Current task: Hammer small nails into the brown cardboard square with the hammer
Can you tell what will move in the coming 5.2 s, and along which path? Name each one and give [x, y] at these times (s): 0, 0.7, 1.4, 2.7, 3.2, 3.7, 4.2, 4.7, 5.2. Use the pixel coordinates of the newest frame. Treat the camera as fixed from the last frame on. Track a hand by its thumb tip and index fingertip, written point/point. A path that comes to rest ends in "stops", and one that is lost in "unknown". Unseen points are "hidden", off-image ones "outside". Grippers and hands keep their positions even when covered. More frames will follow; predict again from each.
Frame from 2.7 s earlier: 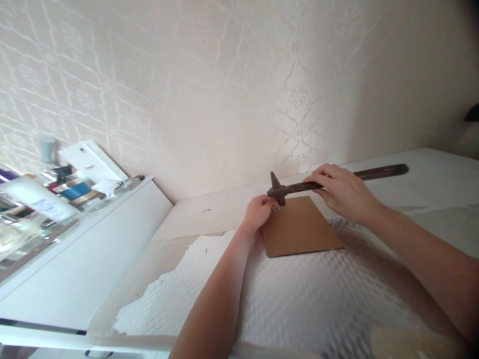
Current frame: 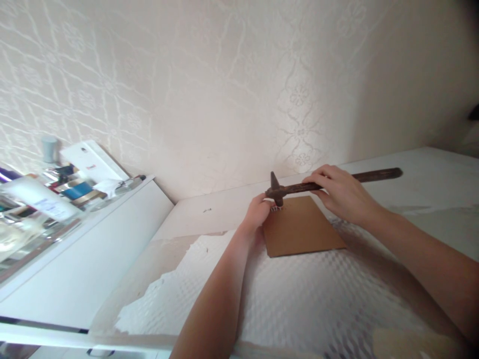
hammer with dark wooden handle: [328, 183] [327, 183] [328, 184] [331, 184] [358, 197] stops
small metal nail: [205, 211] [205, 211] [205, 211] [205, 211] [205, 211] [205, 211] [205, 210] [249, 191] hidden
left hand: [274, 204]/[279, 199] [274, 204]/[279, 200] [271, 203]/[277, 200] [271, 204]/[276, 198] [269, 200]/[274, 199] [221, 198]/[224, 197] [205, 212]/[206, 211] [248, 193]/[252, 191] [280, 204]/[283, 201]
right hand: [313, 188]/[304, 187] [312, 189]/[303, 186] [313, 189]/[303, 188] [317, 186]/[307, 180] [332, 187]/[332, 177] [325, 189]/[326, 178] [306, 201]/[302, 196] [304, 203]/[302, 201] [305, 200]/[301, 197]

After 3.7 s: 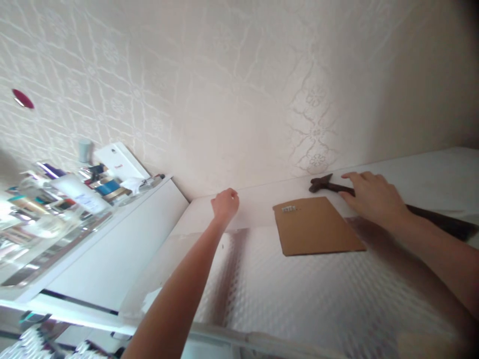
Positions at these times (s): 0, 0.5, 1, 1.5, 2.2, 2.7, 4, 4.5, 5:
hammer with dark wooden handle: [379, 200] [379, 201] [379, 201] [379, 201] [379, 201] [379, 201] [384, 196] [362, 181] [357, 183]
small metal nail: [219, 208] [219, 208] [264, 190] hidden hidden hidden [296, 206] stops
left hand: [235, 196]/[237, 196] [219, 209]/[219, 209] [262, 192]/[266, 190] [295, 204]/[298, 201] [295, 207]/[296, 205] [295, 207]/[296, 205] [287, 198]/[294, 199] [286, 203]/[291, 196] [287, 204]/[292, 198]
right hand: [342, 189]/[343, 178] [322, 201]/[317, 196] [320, 203]/[317, 201] [320, 200]/[316, 197] [323, 198]/[317, 196] [323, 199]/[317, 197] [348, 188]/[343, 181] [336, 184]/[323, 175] [331, 187]/[318, 183]

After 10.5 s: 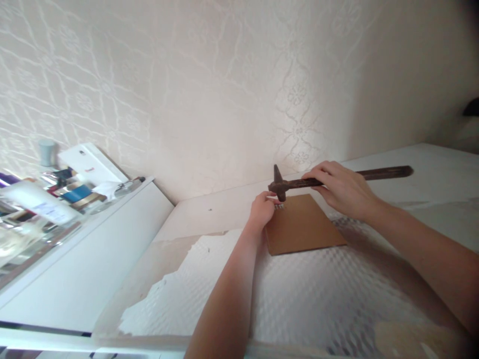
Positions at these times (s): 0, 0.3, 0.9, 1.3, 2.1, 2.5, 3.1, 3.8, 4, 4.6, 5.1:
hammer with dark wooden handle: [334, 179] [334, 179] [334, 179] [334, 181] [334, 182] [334, 182] [334, 180] [334, 183] [334, 181] [343, 182] [368, 193]
left hand: [272, 204]/[278, 197] [272, 204]/[278, 196] [272, 204]/[279, 198] [272, 204]/[279, 199] [272, 204]/[279, 198] [272, 204]/[278, 198] [272, 204]/[278, 197] [272, 204]/[278, 198] [273, 204]/[279, 198] [271, 204]/[277, 196] [257, 193]/[260, 189]
right hand: [315, 185]/[304, 182] [314, 185]/[305, 182] [314, 185]/[303, 183] [314, 186]/[304, 184] [314, 187]/[304, 184] [313, 186]/[305, 183] [314, 186]/[305, 182] [314, 187]/[304, 185] [315, 186]/[304, 184] [322, 182]/[312, 172] [337, 182]/[338, 173]

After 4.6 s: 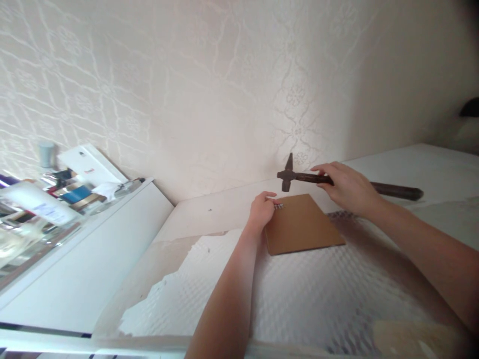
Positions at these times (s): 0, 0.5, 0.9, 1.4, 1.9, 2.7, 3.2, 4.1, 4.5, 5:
hammer with dark wooden handle: [341, 182] [366, 193] [365, 194] [364, 196] [364, 196] [364, 196] [364, 196] [364, 195] [357, 178] [340, 182]
small metal nail: [210, 209] [210, 209] [211, 209] [211, 209] [284, 185] [283, 199] [284, 205] [283, 205] stops
left hand: [270, 205]/[276, 196] [256, 193]/[260, 190] [207, 209]/[209, 203] [209, 210]/[211, 209] [282, 187]/[283, 182] [279, 200]/[283, 197] [282, 205]/[284, 203] [281, 201]/[284, 203] [272, 201]/[278, 197] [273, 203]/[277, 197]
right hand: [320, 182]/[311, 172] [335, 182]/[337, 173] [333, 182]/[332, 177] [296, 214]/[300, 209] [293, 214]/[298, 209] [293, 215]/[297, 208] [293, 215]/[298, 209] [352, 196]/[351, 191] [348, 179]/[343, 176] [334, 183]/[327, 183]

